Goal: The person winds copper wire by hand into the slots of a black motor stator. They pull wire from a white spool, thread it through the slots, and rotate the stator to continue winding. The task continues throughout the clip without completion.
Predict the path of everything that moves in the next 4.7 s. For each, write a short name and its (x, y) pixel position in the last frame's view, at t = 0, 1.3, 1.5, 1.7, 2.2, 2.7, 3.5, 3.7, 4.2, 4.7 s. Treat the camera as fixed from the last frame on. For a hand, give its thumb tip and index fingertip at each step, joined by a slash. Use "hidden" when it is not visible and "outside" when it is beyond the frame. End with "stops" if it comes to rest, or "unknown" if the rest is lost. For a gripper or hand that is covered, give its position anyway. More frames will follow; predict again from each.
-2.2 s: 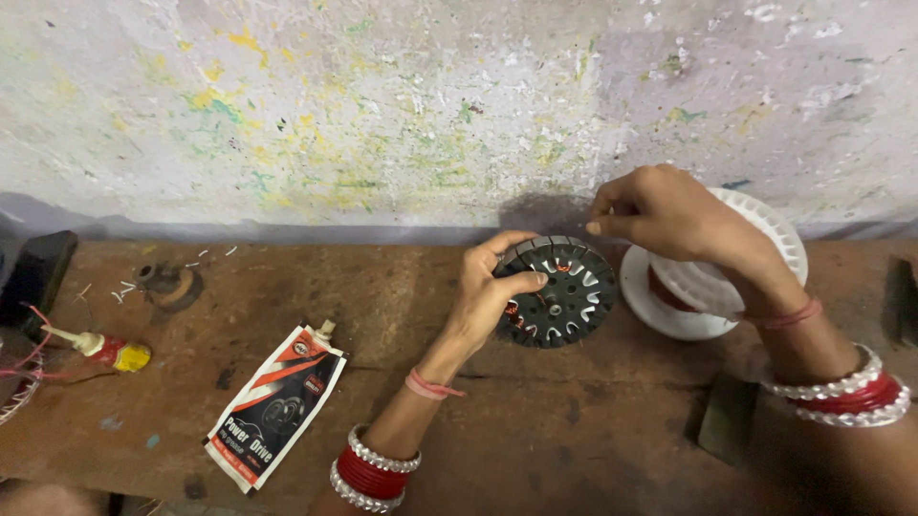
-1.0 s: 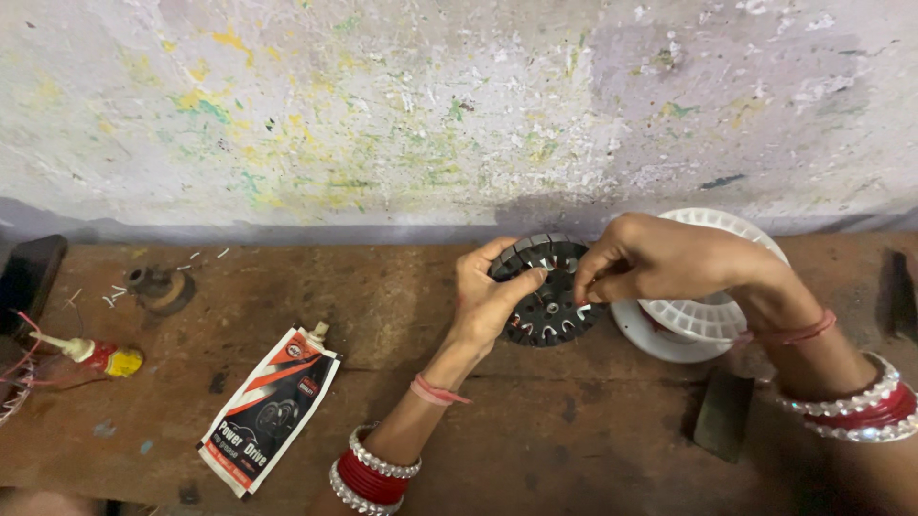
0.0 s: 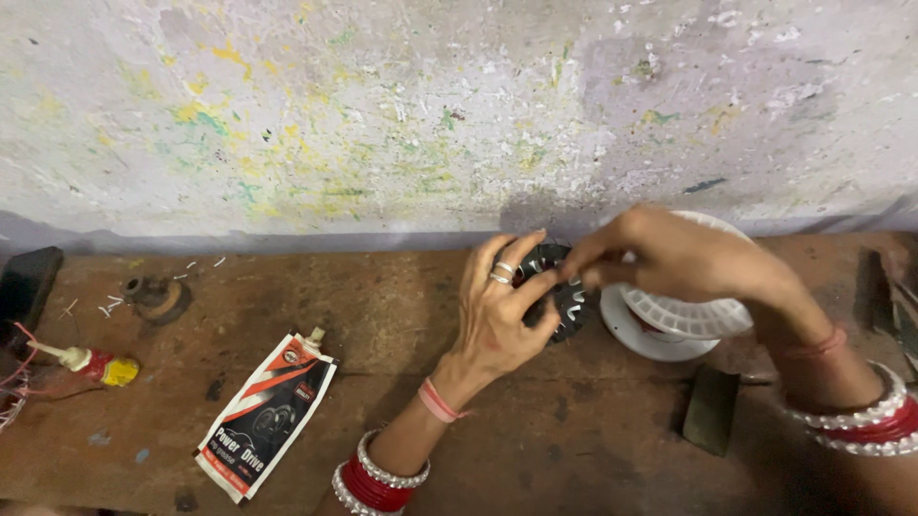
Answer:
white spool of copper wire: (680, 284) (740, 242) (737, 244) (766, 255) (777, 249) stops
thin copper wire strand: (561, 278) hidden hidden hidden hidden (541, 236) (528, 244) (530, 241) (529, 237) (531, 246)
left hand: (547, 302)/(550, 280) (551, 289)/(550, 276) (551, 287)/(550, 275) (550, 289)/(549, 276) (550, 291)/(548, 277) (537, 277)/(530, 275) stops
right hand: (589, 279)/(562, 269) (702, 241)/(736, 140) (685, 209)/(720, 121) (740, 267)/(739, 170) (617, 307)/(608, 294) (545, 220)/(548, 219) (528, 229)/(531, 228) (532, 226)/(536, 225) (531, 226)/(531, 223) (535, 234)/(536, 233)

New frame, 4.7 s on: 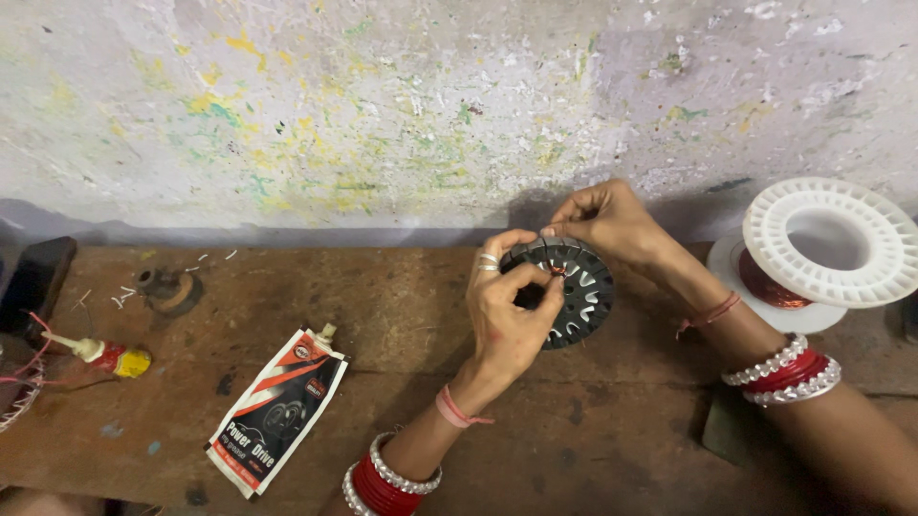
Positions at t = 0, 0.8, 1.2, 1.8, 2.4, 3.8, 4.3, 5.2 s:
thin copper wire strand: (546, 245) (555, 244) (555, 241) (555, 239) (581, 229) (573, 307) (575, 304) (550, 231)
left hand: (557, 281)/(547, 282) (547, 276)/(515, 231) (551, 272)/(527, 244) (552, 272)/(526, 241) (555, 269)/(527, 250) (547, 272)/(514, 233) (563, 306)/(564, 280) (556, 274)/(541, 280)
right hand: (550, 232)/(551, 231) (554, 261)/(557, 262) (546, 252)/(559, 262) (547, 256)/(560, 263) (593, 227)/(596, 227) (584, 316)/(567, 303) (587, 308)/(568, 297) (558, 215)/(561, 210)

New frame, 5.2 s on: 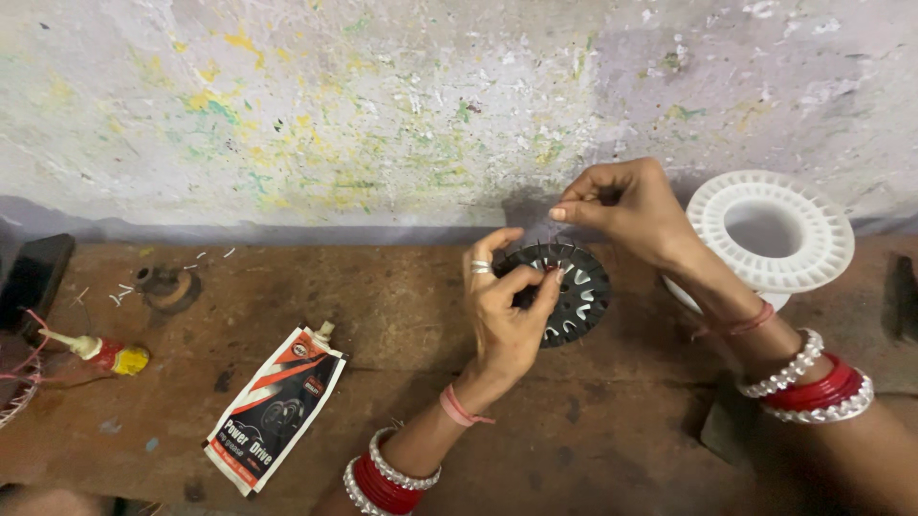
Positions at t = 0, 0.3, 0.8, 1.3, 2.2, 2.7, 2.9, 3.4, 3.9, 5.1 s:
thin copper wire strand: (552, 229) (544, 234) (543, 240) (553, 240) (561, 234) (581, 226) (598, 238) (600, 246) (603, 249) (590, 311)
left hand: (558, 273)/(543, 278) (559, 276)/(545, 282) (553, 275)/(506, 229) (554, 268)/(527, 225) (548, 266)/(533, 236) (550, 262)/(541, 233) (549, 264)/(540, 234) (548, 265)/(540, 231) (548, 265)/(543, 233) (546, 265)/(540, 248)
right hand: (560, 213)/(563, 208) (550, 219)/(554, 214) (555, 232)/(555, 233) (552, 251)/(553, 253) (556, 250)/(577, 254) (595, 226)/(600, 226) (606, 235)/(610, 228) (611, 246)/(614, 237) (612, 251)/(615, 244) (601, 322)/(594, 317)

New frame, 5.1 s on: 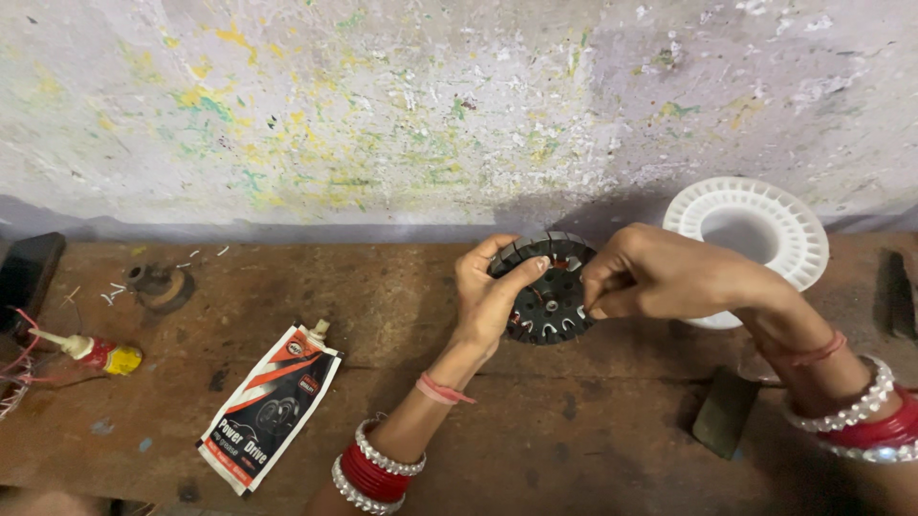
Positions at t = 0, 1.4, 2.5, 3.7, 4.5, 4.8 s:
white spool of copper wire: (737, 252) (748, 232) (797, 233) stops
thin copper wire strand: (585, 308) hidden (603, 262) (554, 229) (556, 225) (553, 233)
left hand: (542, 263)/(536, 246) (580, 310)/(564, 307) (568, 284)/(559, 284) (568, 282)/(557, 275) stops
right hand: (596, 318)/(588, 313) (715, 271)/(709, 160) (629, 267)/(612, 266) (560, 216)/(563, 214) (569, 210)/(572, 206) (558, 219)/(562, 216)

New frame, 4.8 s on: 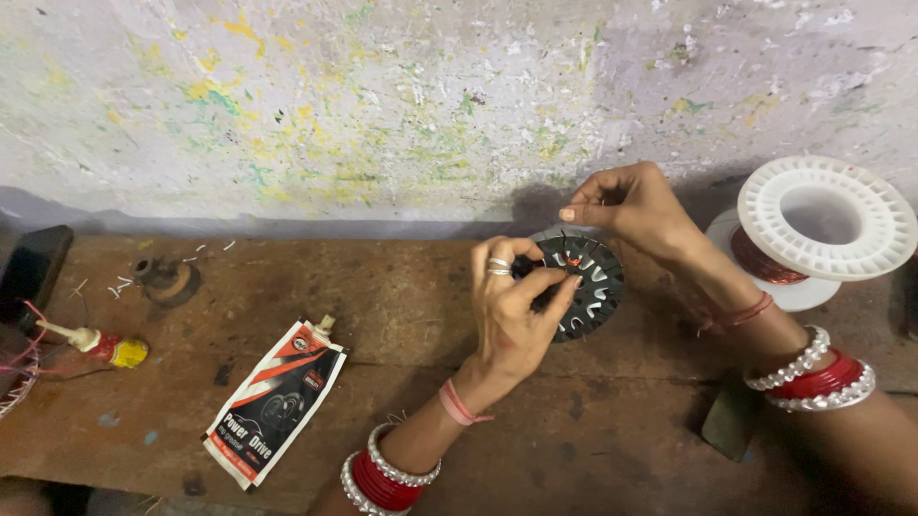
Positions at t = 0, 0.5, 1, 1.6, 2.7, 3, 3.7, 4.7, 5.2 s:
thin copper wire strand: (562, 231) (561, 234) (560, 231) (569, 229) (596, 200) (608, 228) (596, 276) (587, 303) (587, 286)
left hand: (575, 281)/(562, 272) (562, 272)/(513, 215) (568, 266)/(554, 234) (561, 267)/(553, 237) (547, 252)/(549, 239) (549, 250)/(552, 240) (549, 251)/(549, 241) (540, 267)/(566, 253) (586, 292)/(575, 274)
right hand: (567, 216)/(571, 213) (566, 233)/(566, 228) (565, 234)/(568, 233) (578, 239)/(573, 233) (617, 204)/(618, 207) (623, 228)/(620, 234) (601, 280)/(592, 269) (599, 314)/(580, 300) (613, 290)/(595, 281)

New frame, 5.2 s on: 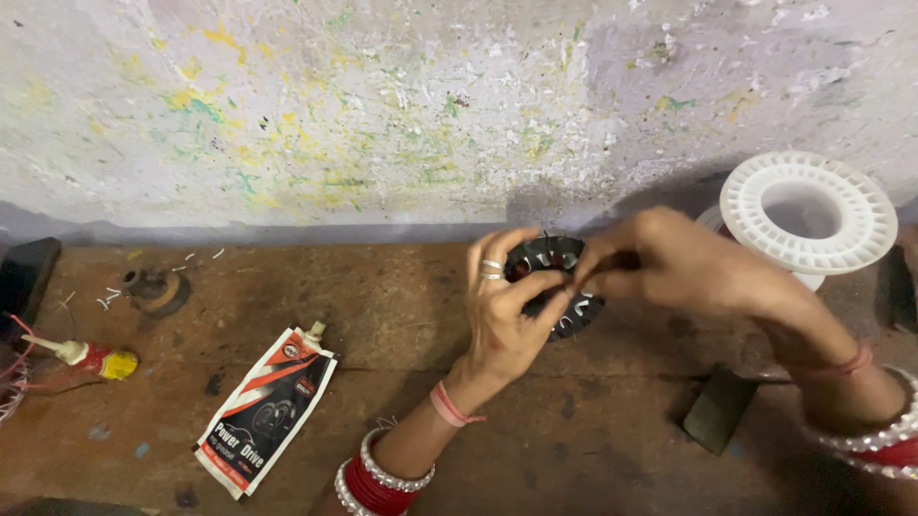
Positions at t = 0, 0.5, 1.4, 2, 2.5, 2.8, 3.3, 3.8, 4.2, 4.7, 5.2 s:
thin copper wire strand: (572, 287) (555, 215) (541, 226) (544, 238) (553, 229) (555, 225) (555, 228) (560, 229) (560, 224) (580, 225) (581, 263)
left hand: (571, 292)/(560, 275) (556, 278)/(541, 279) (554, 280)/(541, 279) (553, 278)/(540, 276) (541, 263)/(526, 212) (553, 247)/(552, 216) (552, 253)/(549, 230) (547, 261)/(539, 233) (550, 251)/(539, 223) (534, 228)/(536, 227) (537, 233)/(540, 230)
right hand: (598, 289)/(580, 282) (577, 205)/(580, 203) (541, 204)/(551, 202) (553, 231)/(553, 229) (549, 245)/(550, 244) (551, 238)/(555, 244) (550, 242)/(561, 248) (549, 244)/(567, 244) (555, 241)/(561, 238) (600, 224)/(600, 226) (591, 268)/(588, 259)

